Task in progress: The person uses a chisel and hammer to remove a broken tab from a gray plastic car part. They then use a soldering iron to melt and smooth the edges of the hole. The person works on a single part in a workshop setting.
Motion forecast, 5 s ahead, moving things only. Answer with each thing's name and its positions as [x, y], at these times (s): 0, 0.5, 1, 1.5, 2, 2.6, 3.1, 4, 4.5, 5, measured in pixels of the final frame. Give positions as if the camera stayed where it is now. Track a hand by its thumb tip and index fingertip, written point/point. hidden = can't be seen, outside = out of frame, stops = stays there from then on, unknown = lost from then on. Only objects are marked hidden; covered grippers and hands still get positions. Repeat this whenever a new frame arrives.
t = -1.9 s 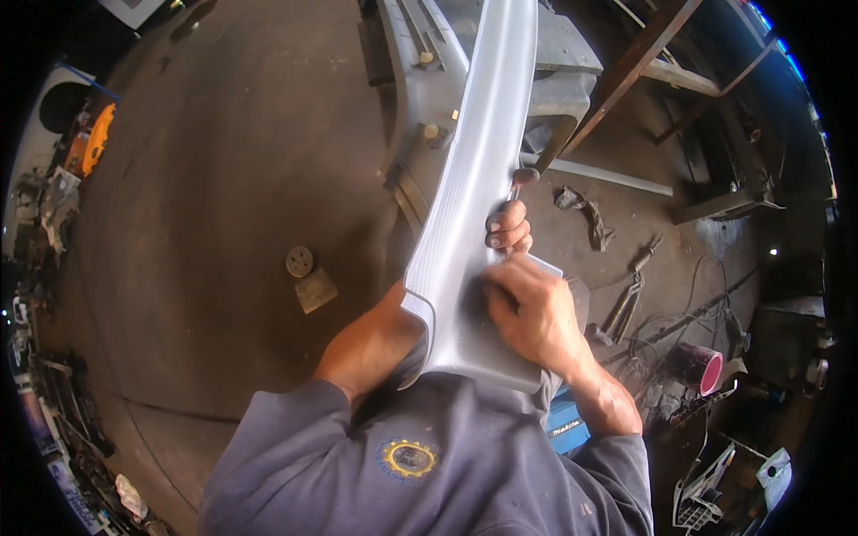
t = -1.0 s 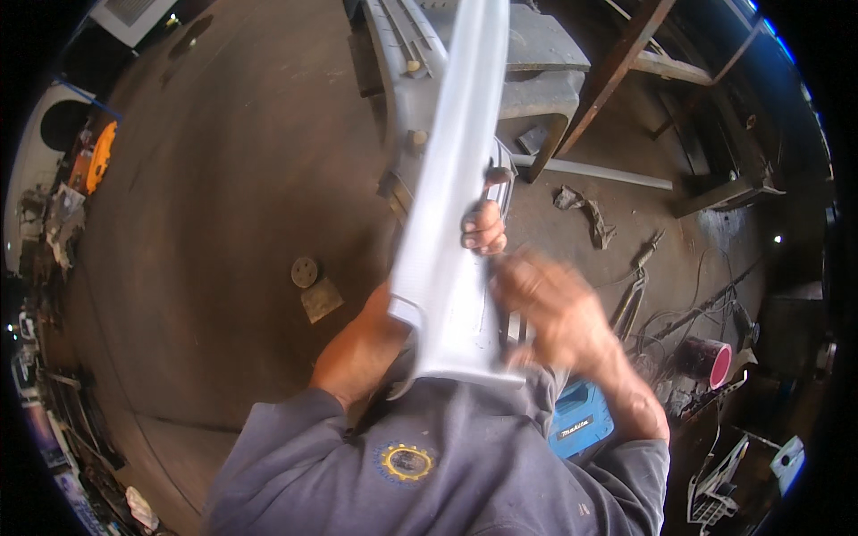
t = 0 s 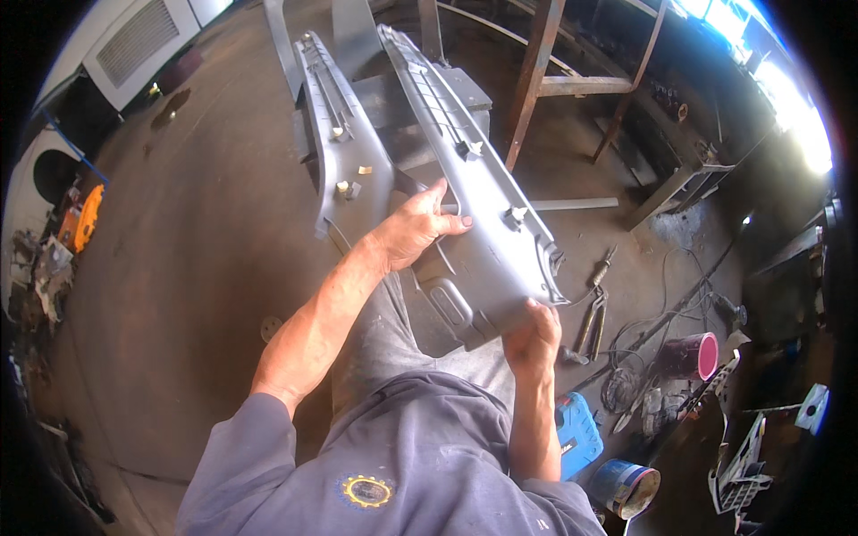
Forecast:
gray plastic car pillar trim: [476, 201] [477, 203] [477, 194] [466, 192] [446, 188] [423, 176] [418, 147] [410, 148] [409, 170] [404, 155]
soldering iron: [602, 269] [602, 269] [602, 269] [602, 269] [602, 269] [600, 273] [606, 275] [513, 293] [757, 256] [661, 259]
left hand: [475, 219]/[466, 188] [466, 240]/[457, 232] [444, 239]/[455, 229] [442, 248]/[444, 251] [411, 230]/[409, 222] [384, 238]/[376, 206] [396, 190]/[374, 174] [391, 181]/[383, 194] [365, 181]/[362, 181] [363, 180]/[364, 174]
right hand: [529, 302]/[532, 303] [511, 270]/[498, 261] [518, 260]/[503, 252] [526, 294]/[476, 278] [567, 290]/[561, 293] [589, 283]/[596, 290] [596, 287]/[602, 293] [522, 330]/[529, 298] [753, 239]/[766, 227] [760, 189]/[765, 171]

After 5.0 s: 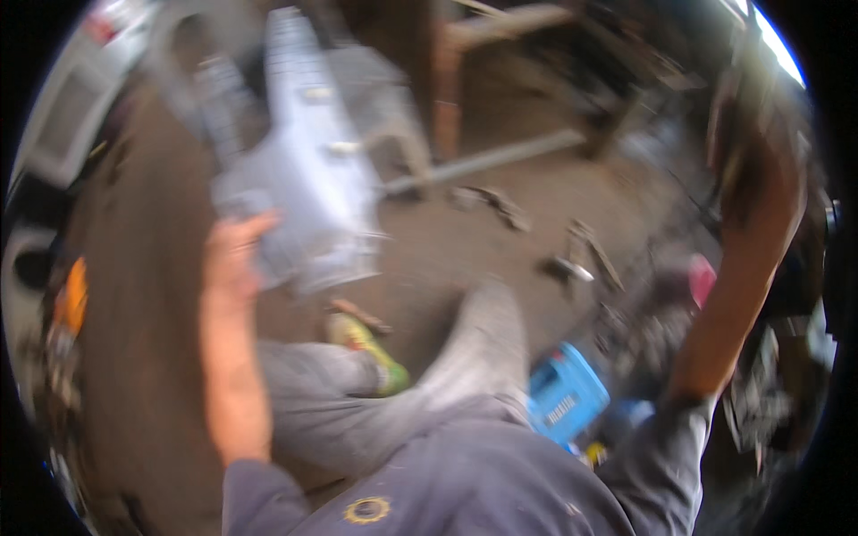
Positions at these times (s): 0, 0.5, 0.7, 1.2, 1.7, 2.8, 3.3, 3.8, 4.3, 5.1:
soldering iron: [633, 222] [381, 280] [380, 279] [359, 270] [374, 265] [362, 268] [347, 263] [346, 261] stops
left hand: [271, 214]/[274, 203] [284, 214]/[282, 222] [287, 205]/[286, 213] [291, 203]/[293, 204] [294, 203]/[294, 201] [291, 204]/[293, 203] [294, 205]/[296, 204] stops
right hand: [739, 128]/[742, 102] [425, 307]/[428, 281] [426, 310]/[432, 280] [429, 292]/[423, 265] [429, 287]/[435, 260] [445, 282]/[434, 256] [431, 272]/[421, 250] stops

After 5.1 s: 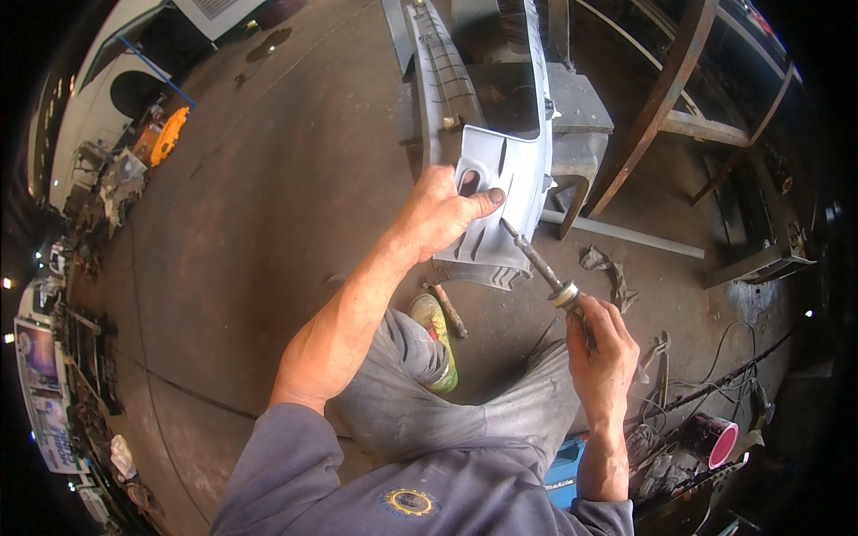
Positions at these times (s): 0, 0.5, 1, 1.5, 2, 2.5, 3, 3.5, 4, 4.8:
soldering iron: [562, 291] [563, 296] [565, 294] [572, 285] [580, 284] [574, 287] [575, 288] [574, 287] [576, 287] [579, 279]
right hand: [575, 322]/[582, 300] [578, 326]/[584, 306] [579, 323]/[585, 303] [587, 316]/[593, 296] [592, 314]/[600, 295] [589, 317]/[594, 296] [590, 317]/[596, 297] [590, 316]/[594, 295] [593, 317]/[597, 295] [600, 308]/[597, 288]

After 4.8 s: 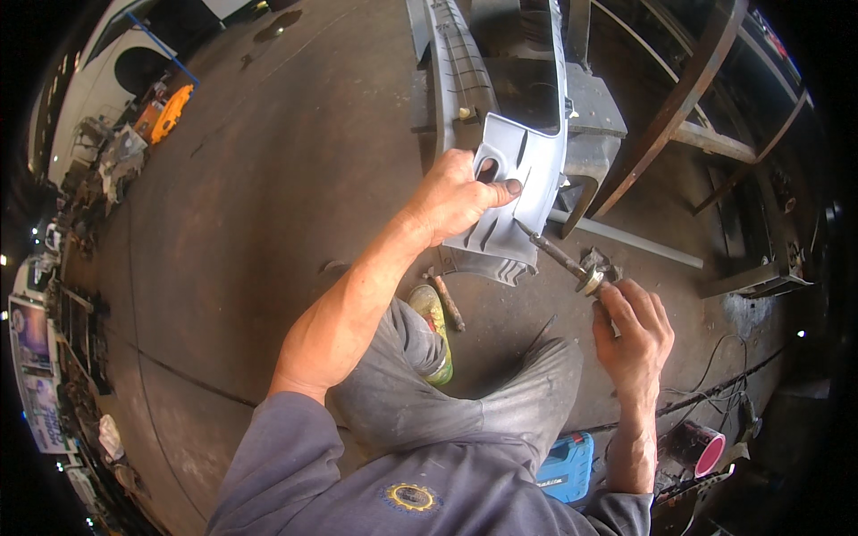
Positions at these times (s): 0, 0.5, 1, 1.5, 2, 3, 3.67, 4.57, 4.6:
gray plastic car pillar trim: [544, 151] [545, 152] [545, 153] [544, 152] [545, 153] [545, 153] [545, 153] [528, 161] [530, 160]
soldering iron: [587, 279] [589, 277] [587, 277] [582, 284] [580, 283] [581, 283] [587, 279] [564, 292] [565, 289]
left hand: [517, 189]/[509, 181] [518, 189]/[509, 189] [518, 188]/[510, 188] [517, 190]/[510, 181] [515, 191]/[509, 181] [516, 193]/[510, 183] [516, 190]/[510, 182] [478, 197]/[482, 171] [479, 200]/[483, 173]
right hand: [605, 309]/[606, 288] [606, 305]/[607, 286] [602, 306]/[606, 285] [596, 315]/[605, 295] [594, 314]/[602, 291] [595, 314]/[602, 293] [603, 309]/[608, 289] [562, 319]/[574, 299] [563, 318]/[576, 297]

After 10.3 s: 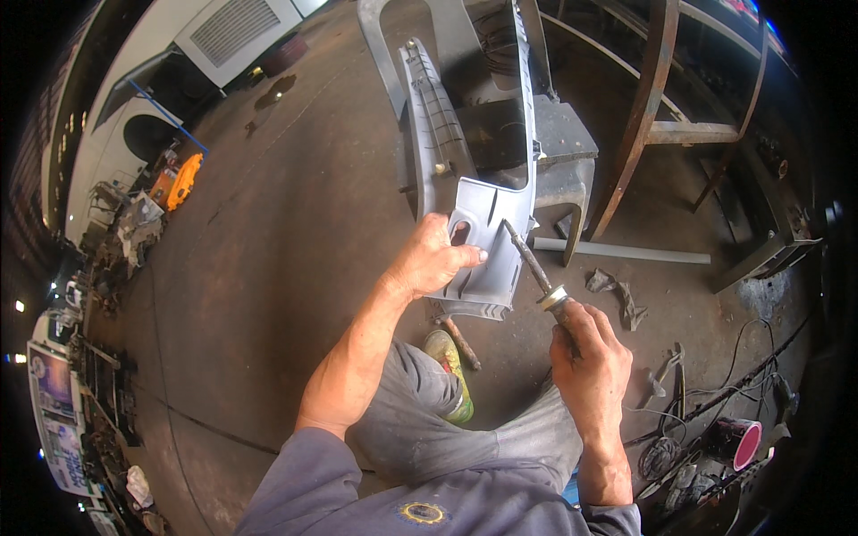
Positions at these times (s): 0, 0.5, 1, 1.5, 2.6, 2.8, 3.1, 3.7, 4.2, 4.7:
gray plastic car pillar trim: [515, 201] [516, 201] [516, 200] [515, 201] [515, 200] [514, 201] [515, 200] [510, 201] [498, 206] [507, 203]
soldering iron: [551, 295] [551, 295] [552, 295] [551, 296] [552, 295] [552, 295] [553, 296] [569, 308] [660, 313] [622, 195]
left hand: [481, 256]/[482, 242] [482, 256]/[482, 244] [481, 256]/[482, 242] [481, 255]/[482, 242] [483, 256]/[482, 243] [482, 256]/[482, 242] [482, 256]/[483, 241] [478, 254]/[481, 237] [469, 247]/[474, 225] [481, 239]/[478, 215]

